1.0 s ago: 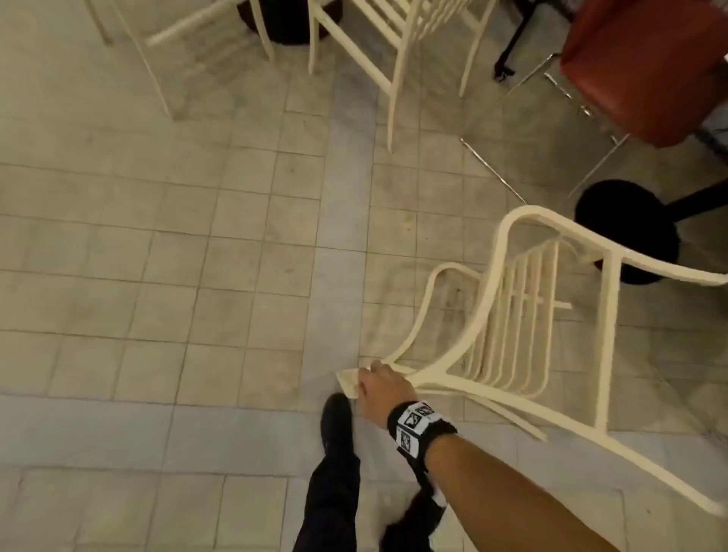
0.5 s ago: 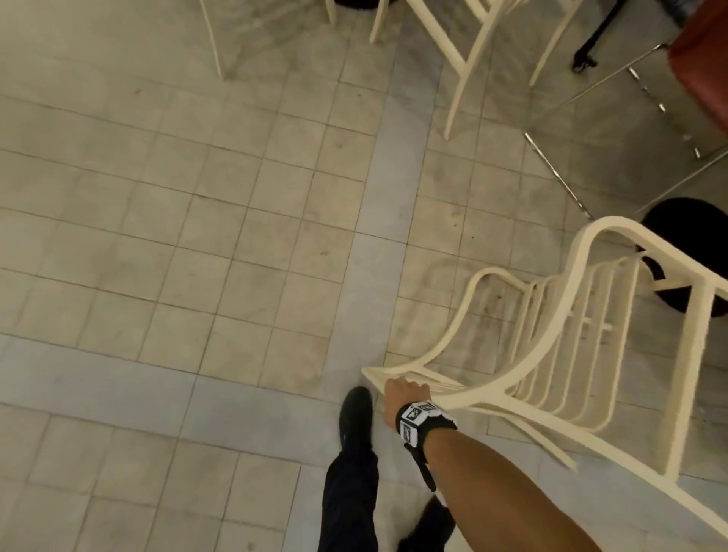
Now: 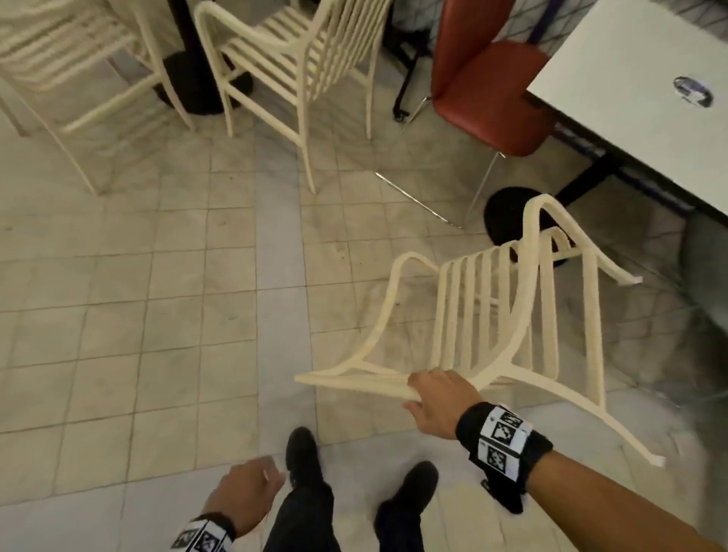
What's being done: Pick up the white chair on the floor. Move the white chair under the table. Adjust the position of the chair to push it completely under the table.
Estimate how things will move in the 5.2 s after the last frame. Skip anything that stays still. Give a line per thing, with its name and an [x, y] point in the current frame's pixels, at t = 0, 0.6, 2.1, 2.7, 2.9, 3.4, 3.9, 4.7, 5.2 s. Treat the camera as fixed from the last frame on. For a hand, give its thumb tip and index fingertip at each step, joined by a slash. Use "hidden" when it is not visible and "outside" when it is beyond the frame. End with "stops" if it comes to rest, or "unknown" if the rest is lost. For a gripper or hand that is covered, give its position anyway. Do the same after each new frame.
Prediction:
white slatted armchair: [472, 336] [669, 414] [656, 408] [628, 300] [615, 289] [615, 271] [646, 220] [659, 216] [660, 217]
left hand: [287, 470]/[272, 488] [548, 500]/[533, 452] [536, 418]/[528, 394] [529, 295]/[523, 287] [529, 297]/[528, 286] [543, 291]/[550, 289] [578, 228]/[584, 230] [594, 219]/[596, 223] [591, 217]/[595, 219]
right hand: [406, 399]/[413, 389] outside outside [716, 436]/[692, 406] [706, 457]/[688, 415] [687, 370]/[675, 366] [709, 318]/[698, 308] [726, 299]/[712, 295] [716, 299]/[709, 298]

